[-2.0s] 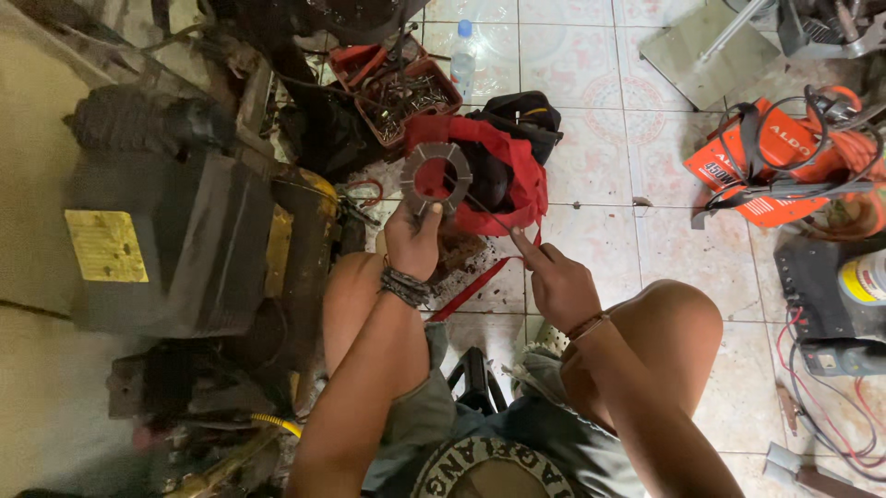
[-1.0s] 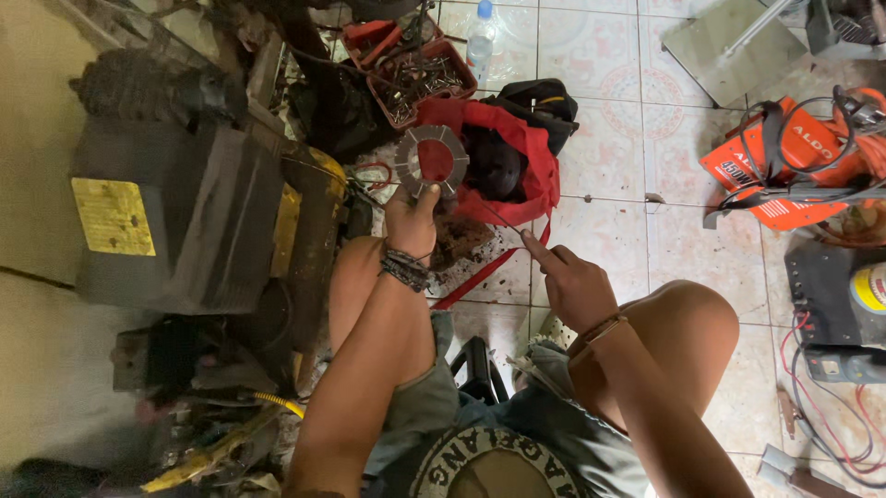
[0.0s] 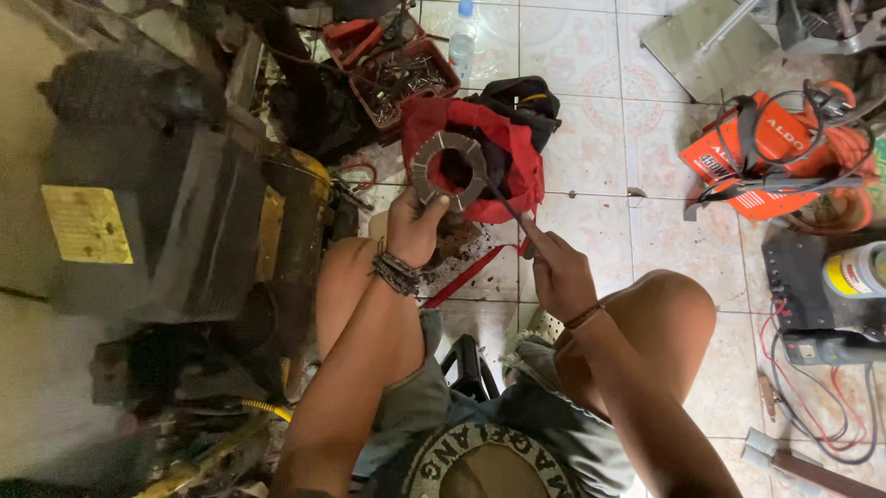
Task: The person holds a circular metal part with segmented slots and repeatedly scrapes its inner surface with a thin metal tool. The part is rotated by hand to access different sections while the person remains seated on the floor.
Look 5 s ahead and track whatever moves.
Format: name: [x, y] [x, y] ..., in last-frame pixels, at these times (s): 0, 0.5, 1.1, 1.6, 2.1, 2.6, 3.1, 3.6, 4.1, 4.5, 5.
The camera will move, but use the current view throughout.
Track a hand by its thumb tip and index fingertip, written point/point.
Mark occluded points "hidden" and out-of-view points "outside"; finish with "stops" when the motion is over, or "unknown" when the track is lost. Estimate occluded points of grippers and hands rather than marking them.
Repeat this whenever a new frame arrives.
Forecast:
slotted circular metal stator ring: [448, 170] [440, 168] [434, 167] [445, 175] [430, 163] [423, 165] [425, 164] [491, 200] [483, 180] [466, 169] [450, 166]
thin metal hacksaw blade: [516, 214] [505, 223] [500, 222] [500, 222] [501, 224] [507, 228] [508, 228] [552, 204] [543, 186] [492, 209] [486, 214]
left hand: [438, 198]/[442, 196] [437, 196]/[440, 185] [427, 193]/[431, 190] [443, 197]/[445, 203] [421, 192]/[427, 189] [426, 186]/[424, 187] [419, 191]/[423, 199] [484, 216]/[485, 217] [484, 215]/[480, 234] [468, 194]/[449, 241] [456, 191]/[444, 229]
right hand: [543, 257]/[522, 216] [540, 267]/[514, 228] [536, 265]/[508, 228] [537, 267]/[510, 228] [541, 269]/[512, 231] [551, 273]/[519, 235] [550, 271]/[519, 234] [535, 222]/[529, 208] [538, 202]/[518, 217] [512, 226]/[500, 259] [508, 236]/[505, 268]

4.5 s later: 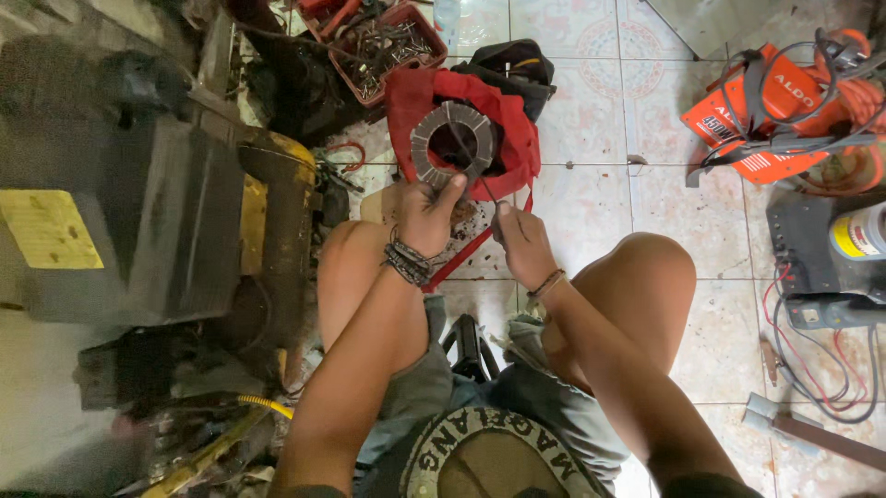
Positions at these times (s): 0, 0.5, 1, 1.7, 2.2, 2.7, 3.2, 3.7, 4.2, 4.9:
slotted circular metal stator ring: [453, 144] [436, 141] [438, 143] [406, 134] [402, 134] [411, 137] [408, 136] [410, 138] [430, 142] [437, 144]
thin metal hacksaw blade: [483, 185] [477, 191] [482, 197] [485, 206] [484, 213] [484, 211] [481, 211] [515, 196] [478, 196] [475, 197]
left hand: [456, 171]/[439, 222] [444, 168]/[433, 209] [443, 174]/[442, 215] [409, 161]/[417, 207] [407, 158]/[425, 189] [414, 163]/[420, 205] [417, 160]/[409, 205] [414, 160]/[422, 191] [427, 168]/[438, 200] [438, 165]/[435, 208]
right hand: [505, 202]/[493, 237] [501, 214]/[499, 247] [503, 219]/[504, 252] [506, 226]/[506, 258] [505, 231]/[510, 262] [504, 232]/[506, 257] [500, 232]/[503, 259] [527, 214]/[505, 204] [501, 241]/[477, 197] [499, 245]/[476, 199]

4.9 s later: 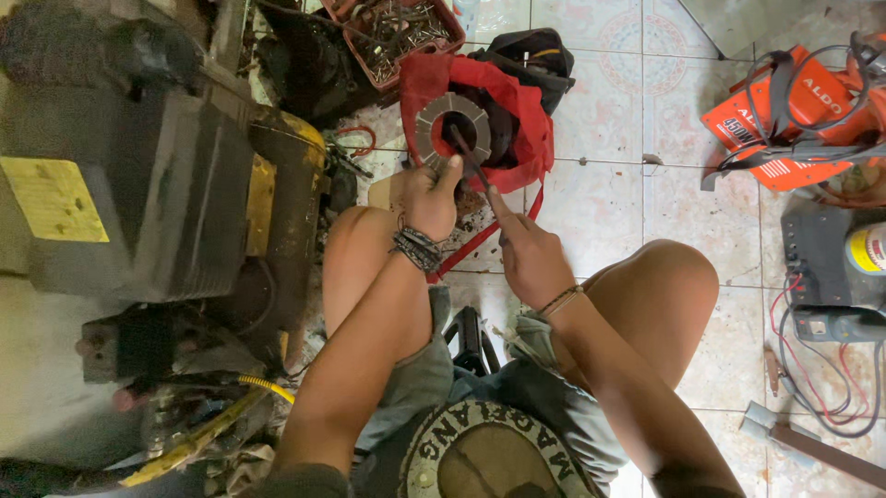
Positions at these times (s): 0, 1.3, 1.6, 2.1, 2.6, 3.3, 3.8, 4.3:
slotted circular metal stator ring: [453, 133] [454, 145] [417, 125] [422, 122] [422, 126] [428, 127] [409, 121] [430, 120]
thin metal hacksaw blade: [489, 190] [488, 194] [492, 199] [495, 207] [491, 206] [489, 203] [501, 205] [498, 203]
left hand: [452, 154]/[446, 199] [454, 162]/[445, 207] [412, 147]/[425, 180] [423, 147]/[427, 188] [420, 152]/[436, 183] [424, 143]/[427, 192] [410, 148]/[426, 177] [421, 150]/[436, 184]
right hand: [510, 240]/[490, 192] [507, 242]/[488, 197] [514, 251]/[494, 208] [515, 252]/[492, 211] [514, 250]/[490, 210] [508, 249]/[487, 209] [524, 253]/[505, 212] [520, 251]/[500, 207]

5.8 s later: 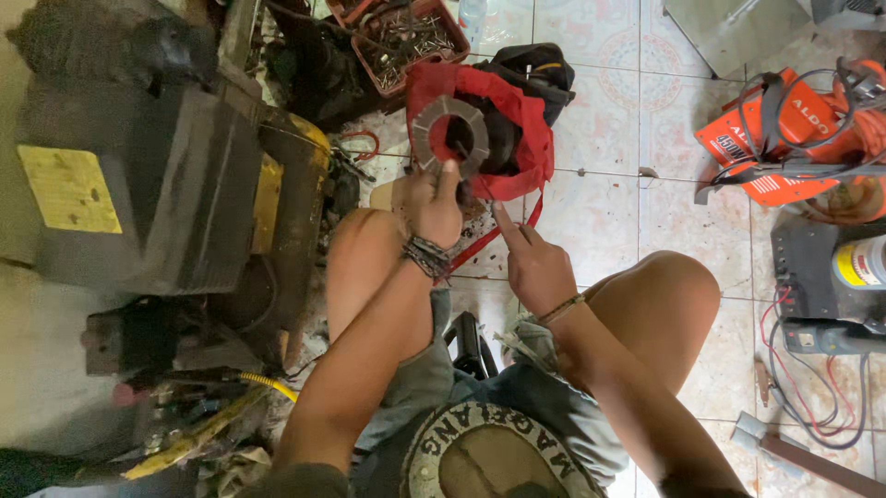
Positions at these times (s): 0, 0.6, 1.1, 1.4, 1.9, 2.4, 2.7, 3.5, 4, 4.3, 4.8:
slotted circular metal stator ring: [450, 137] [447, 131] [459, 136] [461, 141] [459, 140] [441, 135] [426, 124] stops
left hand: [448, 155]/[453, 199] [446, 158]/[462, 191] [455, 163]/[462, 201] [456, 166]/[459, 208] [454, 167]/[456, 205] [438, 151]/[444, 196] [421, 152]/[432, 183] [427, 154]/[437, 194] [425, 148]/[443, 185] [422, 155]/[442, 181] [428, 155]/[442, 190]

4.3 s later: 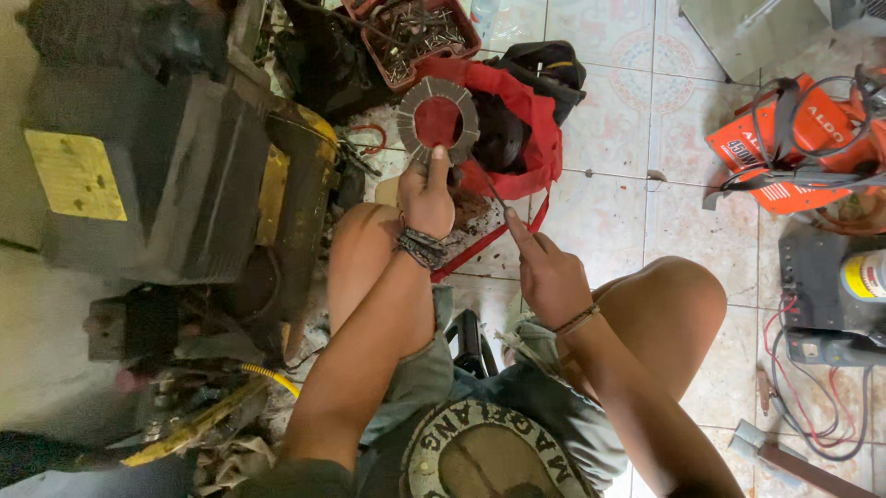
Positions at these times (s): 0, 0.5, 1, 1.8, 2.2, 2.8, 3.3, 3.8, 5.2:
left hand: [428, 152]/[448, 179] [435, 152]/[447, 188] [447, 145]/[451, 193] [435, 149]/[448, 180] [438, 151]/[446, 182] [439, 150]/[446, 183] [422, 149]/[435, 174] [426, 148]/[443, 176] [426, 143]/[438, 178]

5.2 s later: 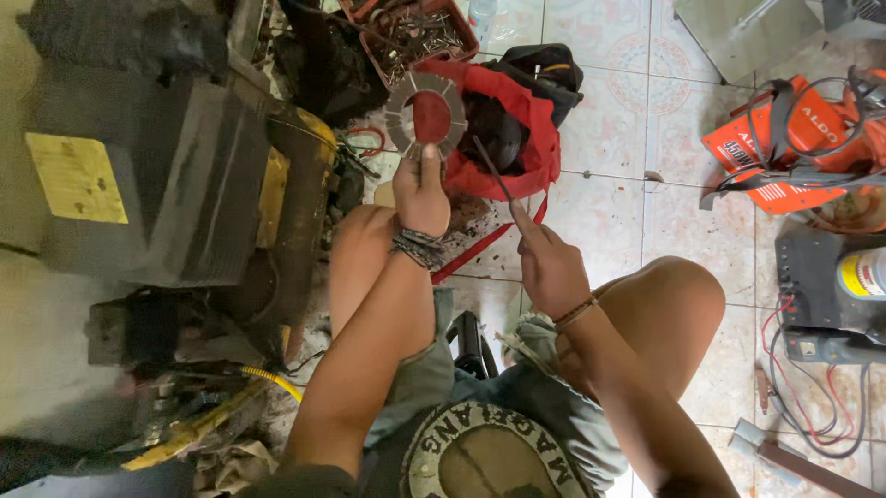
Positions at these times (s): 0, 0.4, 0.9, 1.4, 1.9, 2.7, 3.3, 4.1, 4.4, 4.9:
slotted circular metal stator ring: [425, 116] [469, 133] [442, 125] [443, 127] [451, 133] [444, 129] [435, 127] [418, 125] [433, 125] [437, 126]
thin metal hacksaw blade: [512, 202] [519, 201] [504, 205] [496, 205] stops
left hand: [422, 146]/[435, 181] [454, 151]/[469, 171] [427, 153]/[443, 182] [432, 149]/[442, 184] [442, 154]/[444, 196] [438, 153]/[447, 189] [431, 148]/[441, 191] [412, 153]/[430, 176] [422, 154]/[433, 184] [428, 155]/[435, 181]
right hand: [528, 248]/[511, 206] [535, 242]/[519, 200] [524, 252]/[505, 206] [513, 249]/[493, 208] stops

